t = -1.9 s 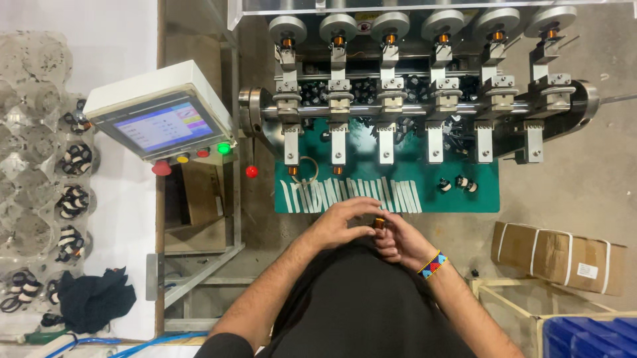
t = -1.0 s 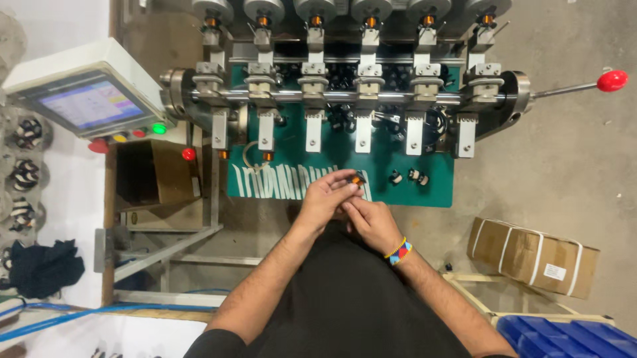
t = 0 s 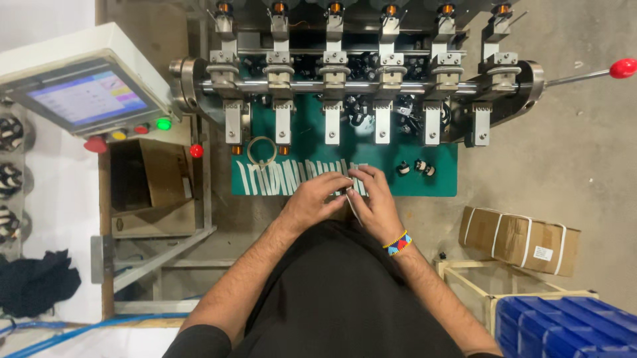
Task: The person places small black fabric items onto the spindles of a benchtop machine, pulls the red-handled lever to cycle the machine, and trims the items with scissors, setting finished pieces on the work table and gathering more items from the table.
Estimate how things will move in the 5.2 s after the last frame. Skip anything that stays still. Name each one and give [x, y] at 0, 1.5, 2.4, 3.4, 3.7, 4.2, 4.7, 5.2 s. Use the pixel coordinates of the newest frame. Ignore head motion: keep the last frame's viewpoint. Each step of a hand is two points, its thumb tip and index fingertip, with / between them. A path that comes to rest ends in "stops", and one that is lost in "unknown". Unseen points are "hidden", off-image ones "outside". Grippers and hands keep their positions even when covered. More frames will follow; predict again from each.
copper-wound black bobbin: [344, 187] [386, 192] [402, 179] [403, 170] stops
copper-wound black bobbin: [285, 150] [285, 150] hidden [297, 196] [315, 174] [365, 175] [334, 186] [338, 184]
white tape strip: [353, 207] [392, 192] hidden hidden hidden hidden hidden hidden
white tape strip: [367, 177] [367, 177] [367, 177] [367, 177] [367, 177] [367, 177] [367, 177] [347, 206]
left hand: [344, 199]/[351, 176] [387, 201]/[389, 179] [287, 132]/[273, 126] [289, 202]/[294, 182] [315, 185]/[320, 163] [363, 186]/[363, 168] [335, 195]/[328, 179] [339, 194]/[335, 167]
right hand: [352, 194]/[354, 178] [399, 188]/[394, 175] [396, 180]/[402, 170] [315, 183]/[310, 203] [338, 182]/[325, 202] [370, 194]/[370, 197] [365, 173]/[365, 162] [353, 200]/[354, 189]

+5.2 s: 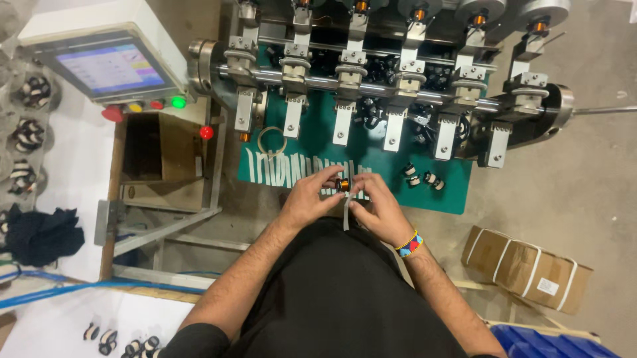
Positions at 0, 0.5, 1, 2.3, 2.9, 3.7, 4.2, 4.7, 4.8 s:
copper-wound black bobbin: [342, 185] [324, 177] [329, 198] [417, 178] stops
copper-wound black bobbin: [245, 137] [245, 137] [245, 137] [245, 137] [249, 154] [326, 194] [328, 181] [319, 185] [321, 182]
white tape strip: [347, 209] [334, 194] [327, 197] hidden hidden hidden hidden hidden hidden
white tape strip: [368, 181] [368, 181] [368, 181] [368, 181] [368, 181] [368, 181] [368, 181] [338, 208] [329, 206]
left hand: [342, 196]/[342, 168] [325, 186]/[330, 169] [321, 194]/[334, 187] [237, 113]/[235, 108] [257, 167]/[255, 159] [328, 203]/[336, 187] [330, 190]/[326, 172] [323, 195]/[321, 174] [324, 194]/[325, 169]
right hand: [354, 204]/[357, 193] [341, 212]/[339, 213] [342, 189]/[347, 178] [364, 181]/[370, 173] [274, 146]/[266, 164] [345, 195]/[347, 197] [357, 193]/[357, 184] [349, 199]/[349, 195] [339, 201]/[340, 193]

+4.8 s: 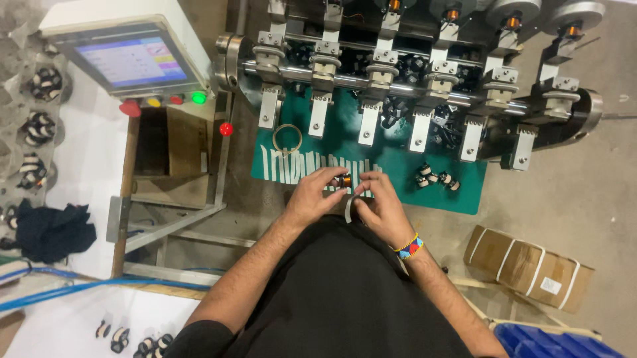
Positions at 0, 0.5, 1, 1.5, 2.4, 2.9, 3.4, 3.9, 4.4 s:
copper-wound black bobbin: [343, 181] [329, 175] [343, 202] [378, 209] [441, 190] [441, 190] [441, 190] [441, 190] hidden
white tape strip: [349, 206] [343, 192] [343, 201] [382, 210] hidden hidden hidden hidden hidden
left hand: [344, 193]/[346, 168] [334, 185]/[341, 168] [337, 200]/[350, 190] [377, 219]/[390, 195] [388, 144]/[377, 100] [374, 114]/[374, 106] [381, 110]/[381, 109] [377, 166]/[389, 168] [387, 159]/[391, 175]
right hand: [359, 200]/[360, 193] [345, 212]/[343, 210] [359, 192]/[363, 178] [391, 205]/[391, 203] [428, 224]/[434, 219] [407, 237]/[406, 235] [415, 243]/[415, 240] [393, 181]/[388, 177] [389, 175]/[397, 162]

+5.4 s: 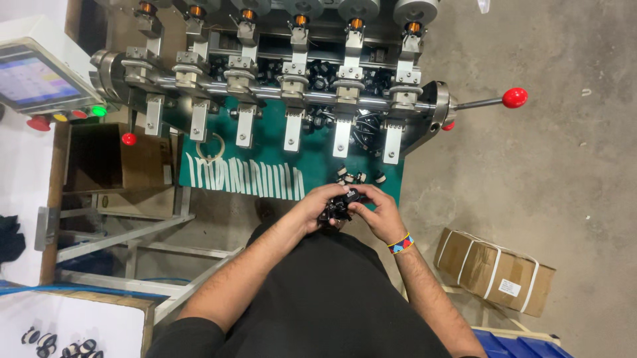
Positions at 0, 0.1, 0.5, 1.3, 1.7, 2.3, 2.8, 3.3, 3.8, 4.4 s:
handful of empty black bobbins: [338, 207] [339, 206] [328, 201] [332, 207] [326, 199] [310, 206] [297, 188] [297, 194] stops
empty black bobbin: [355, 196] [355, 194] [388, 171] stops
empty black bobbin: hidden hidden hidden hidden hidden [333, 187] [315, 180] [316, 178] [310, 185] [311, 183]
left hand: [344, 185]/[349, 193] [343, 184]/[350, 193] [329, 185]/[346, 179] [338, 179]/[346, 190] [332, 177]/[340, 189] [324, 178]/[332, 199] [299, 166]/[308, 160] [303, 180]/[312, 177] [306, 174]/[317, 189] [305, 172]/[317, 183]
right hand: [351, 205]/[352, 188] [356, 201]/[357, 188] [390, 178]/[389, 173] [351, 190]/[347, 181] [342, 177]/[337, 171] [342, 190]/[339, 180] [321, 183]/[321, 180] [317, 184]/[318, 178] [308, 191]/[312, 174] [330, 185]/[334, 172]

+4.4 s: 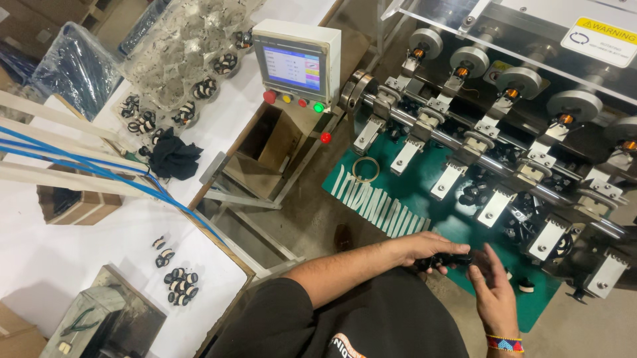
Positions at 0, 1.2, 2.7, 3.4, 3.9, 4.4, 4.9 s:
handful of empty black bobbins: [438, 262] [429, 252] [426, 231] [409, 230] [390, 226] [379, 217] [387, 212]
empty black bobbin: [462, 259] [480, 261] [456, 245] [480, 237] stops
empty black bobbin: hidden hidden hidden hidden [428, 224] [434, 212] [433, 207]
left hand: [464, 247]/[461, 260] [443, 243]/[448, 238] [439, 243]/[437, 228] [415, 239]/[420, 224] [399, 229]/[407, 215] [382, 220]/[385, 214] [388, 219]/[398, 203]
right hand: [474, 269]/[481, 258] [478, 269]/[482, 260] [461, 254]/[460, 248] [471, 240]/[468, 240] [428, 232]/[424, 227] [437, 221]/[438, 221] [403, 220]/[397, 216]

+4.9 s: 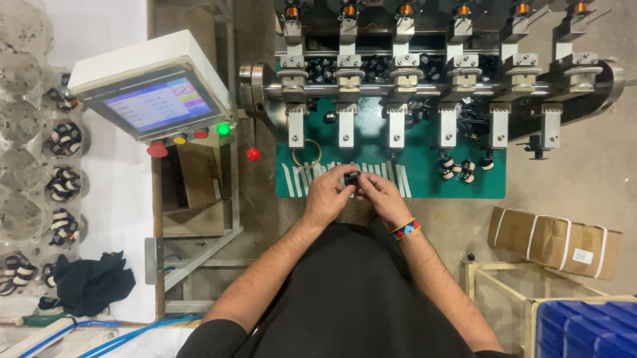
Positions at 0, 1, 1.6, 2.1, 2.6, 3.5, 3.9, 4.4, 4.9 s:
handful of empty black bobbins: [348, 180] [306, 181] hidden hidden hidden hidden hidden hidden hidden
empty black bobbin: [351, 179] [342, 155] [342, 155] [342, 155] [342, 155] [342, 155] [342, 155] [342, 155] hidden
empty black bobbin: hidden [302, 180] [297, 154] [298, 155] [298, 155] hidden hidden hidden hidden
bunch of white-taped black bobbins: [463, 169] [463, 169] [463, 169] [463, 169] [463, 169] [447, 161] [449, 163] [433, 162] [282, 306]
left hand: [355, 187]/[354, 167] [317, 186]/[314, 172] [289, 181]/[276, 163] [296, 202]/[296, 198] [280, 246]/[276, 258] [328, 292]/[324, 302] [327, 265]/[321, 271] [319, 276]/[314, 281] [226, 340]/[221, 339]
right hand: [366, 177]/[356, 175] [351, 158]/[338, 162] [306, 159]/[308, 157] [303, 170]/[306, 164] [459, 153]/[485, 146] [418, 174]/[429, 154] [433, 175]/[435, 156] [415, 167]/[418, 158] [293, 301]/[281, 293]

